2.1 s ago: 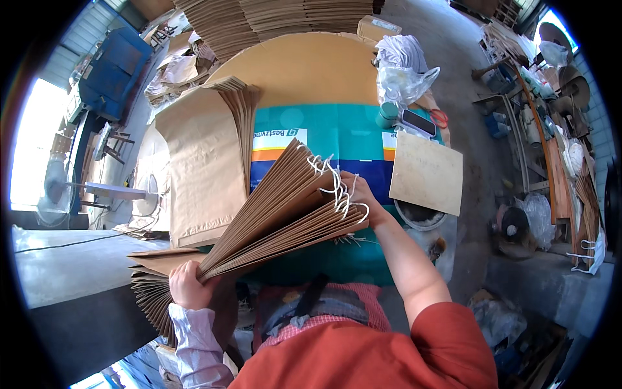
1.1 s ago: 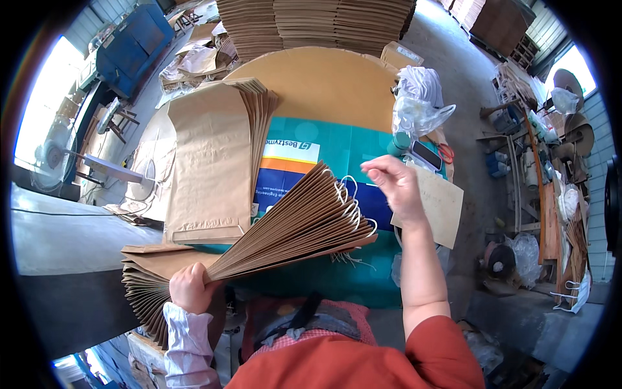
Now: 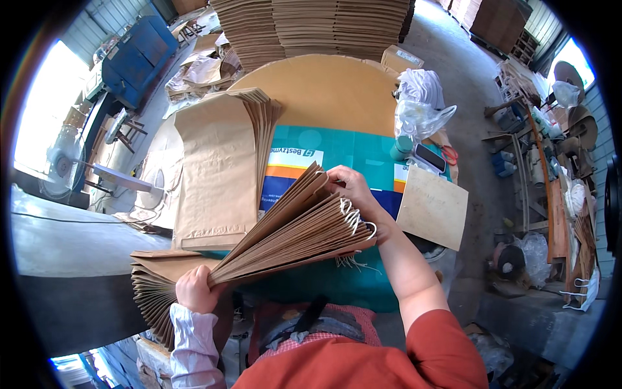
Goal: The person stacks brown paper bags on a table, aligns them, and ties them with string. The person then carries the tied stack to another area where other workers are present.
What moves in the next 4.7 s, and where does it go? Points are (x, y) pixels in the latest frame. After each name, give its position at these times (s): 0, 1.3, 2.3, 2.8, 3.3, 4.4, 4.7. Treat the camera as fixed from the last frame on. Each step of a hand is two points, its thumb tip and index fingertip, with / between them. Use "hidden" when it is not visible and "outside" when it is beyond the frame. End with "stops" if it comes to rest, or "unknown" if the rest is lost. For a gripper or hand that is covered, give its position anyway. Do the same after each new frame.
stack of brown paper bags: (272, 241) (229, 286) (197, 294) (208, 287) (212, 285) (188, 299) (188, 299)
left hand: (226, 284)/(206, 279) (189, 297)/(184, 292) (202, 332)/(179, 298) (164, 273)/(181, 255) (160, 253)/(181, 236) (155, 278)/(156, 274) (157, 281)/(156, 275)
right hand: (325, 187)/(326, 180) (301, 272)/(290, 263) (208, 296)/(197, 279) (210, 294)/(195, 278) (218, 293)/(196, 270) (209, 296)/(193, 283) (210, 296)/(194, 285)

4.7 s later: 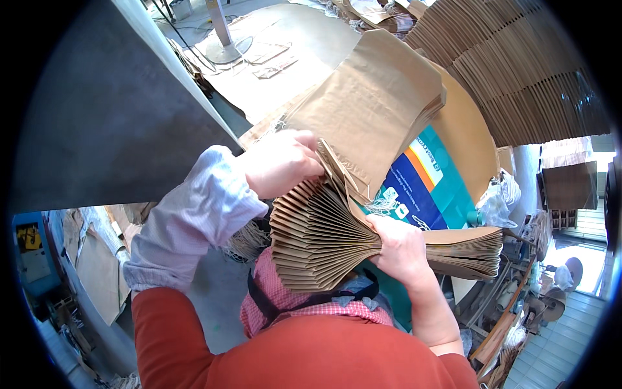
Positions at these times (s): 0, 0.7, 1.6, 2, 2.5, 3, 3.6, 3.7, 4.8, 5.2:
stack of brown paper bags: (355, 236) (362, 236) (397, 239) (398, 239) (397, 238) (401, 243) (365, 243) (365, 244) (361, 220) (359, 223)
left hand: (304, 177)/(312, 170) (318, 188)/(312, 184) (300, 194)/(295, 191) (296, 195)/(290, 192) (284, 198)/(278, 193) (293, 213)/(304, 205) (297, 264)/(301, 235) (298, 264)/(301, 235) (245, 142)/(268, 133) (252, 177)/(273, 159)
right hand: (370, 244)/(371, 224) (370, 244)/(370, 227) (366, 236)/(363, 236) (362, 234)/(360, 234) (359, 235)/(356, 234) (358, 241)/(359, 241) (363, 252)/(367, 252) (365, 252)/(367, 253) (377, 234)/(372, 192) (371, 233)/(372, 187)

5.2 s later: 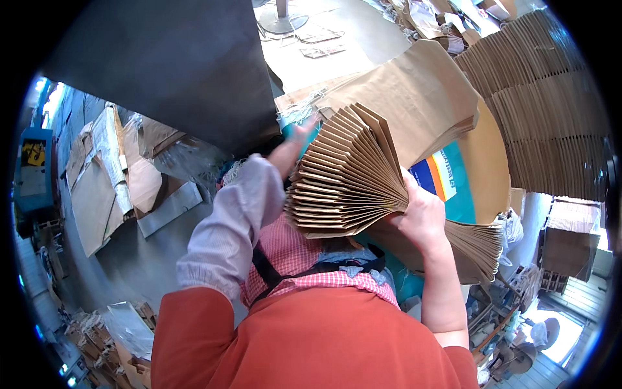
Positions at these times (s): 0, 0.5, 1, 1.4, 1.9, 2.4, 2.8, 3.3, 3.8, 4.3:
stack of brown paper bags: (379, 199) (377, 199) (375, 198) (371, 200) (372, 202) (371, 205) stops
left hand: (292, 123)/(313, 119) (252, 161)/(263, 128) (323, 226)/(303, 155) (301, 197)/(297, 179) (303, 186)/(302, 182) (291, 199)/(280, 159) (317, 259)/(288, 178) (312, 260)/(312, 247) (314, 250)/(315, 238) (313, 244)/(312, 222)
right hand: (387, 213)/(400, 168) (391, 213)/(403, 173) (381, 218)/(401, 173) (383, 221)/(399, 181) (383, 220)/(398, 182) (383, 220)/(394, 187) (385, 219)/(395, 188) (383, 224)/(395, 185) stops

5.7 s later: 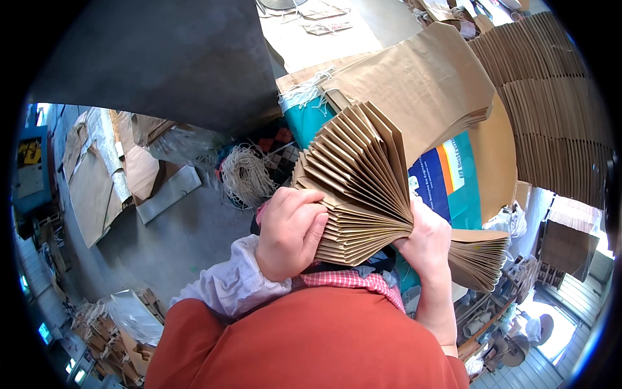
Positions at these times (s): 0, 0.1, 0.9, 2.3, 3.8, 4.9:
stack of brown paper bags: (379, 212) (379, 211) (384, 213) (390, 216) (404, 224) (478, 282)
left hand: (324, 216)/(323, 207) (323, 212)/(323, 202) (331, 182)/(333, 165) (362, 188)/(356, 153) (351, 246)/(351, 231) (513, 254)/(514, 251)
right hand: (391, 224)/(407, 197) (391, 224)/(406, 198) (392, 227)/(404, 191) (387, 229)/(402, 198) (455, 128)/(460, 126) (408, 352)/(419, 352)

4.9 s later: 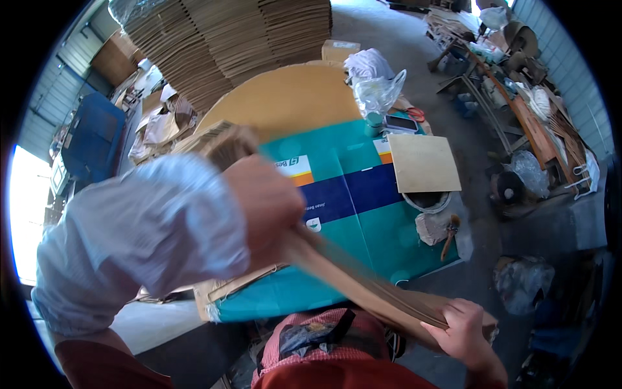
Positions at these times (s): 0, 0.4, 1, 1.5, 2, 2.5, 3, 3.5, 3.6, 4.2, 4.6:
stack of brown paper bags: (326, 258) (327, 191) (330, 212) (331, 195) (330, 184) (327, 187) (322, 196) (325, 207) (332, 215) stops
left hand: (269, 226)/(266, 223) (247, 213)/(244, 202) (303, 275)/(301, 281) (309, 233)/(289, 210) (302, 141)/(289, 128) (301, 143)/(287, 130) (323, 265)/(299, 254) (323, 298)/(297, 283) (330, 317)/(304, 293) (314, 315)/(292, 294) (318, 317)/(295, 292)
right hand: (423, 328)/(433, 315) (300, 266)/(302, 266) (384, 240)/(401, 233) (375, 197)/(383, 171) (335, 136)/(340, 116) (336, 135)/(341, 116) (302, 138)/(307, 124) (365, 216)/(368, 196) (400, 255)/(410, 242) (379, 296)/(368, 268) (382, 285)/(374, 254)

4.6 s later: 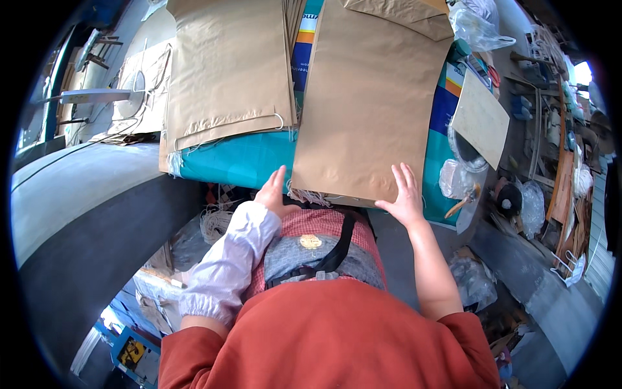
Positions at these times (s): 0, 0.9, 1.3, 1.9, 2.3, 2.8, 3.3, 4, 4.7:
stack of brown paper bags: (369, 102) (367, 112) (367, 114) (369, 88) stops
stack of brown paper bags: (233, 66) (233, 66) (233, 66) (233, 66) (236, 51) (231, 54) (218, 58) (236, 106) (192, 40)
left hand: (293, 207)/(280, 167) (302, 195)/(289, 182) (304, 195)/(291, 179) (230, 164)/(212, 155) (190, 121)/(174, 123) (175, 114)/(171, 126) (162, 113)/(156, 121) (177, 132)/(178, 138) (253, 97)/(285, 95)
right hand: (379, 205)/(391, 168) (361, 187)/(359, 167) (362, 195)/(360, 177) (327, 164)/(337, 143) (275, 89)/(300, 89) (264, 92)/(280, 94) (260, 95)/(271, 95) (270, 89)/(279, 94) unknown

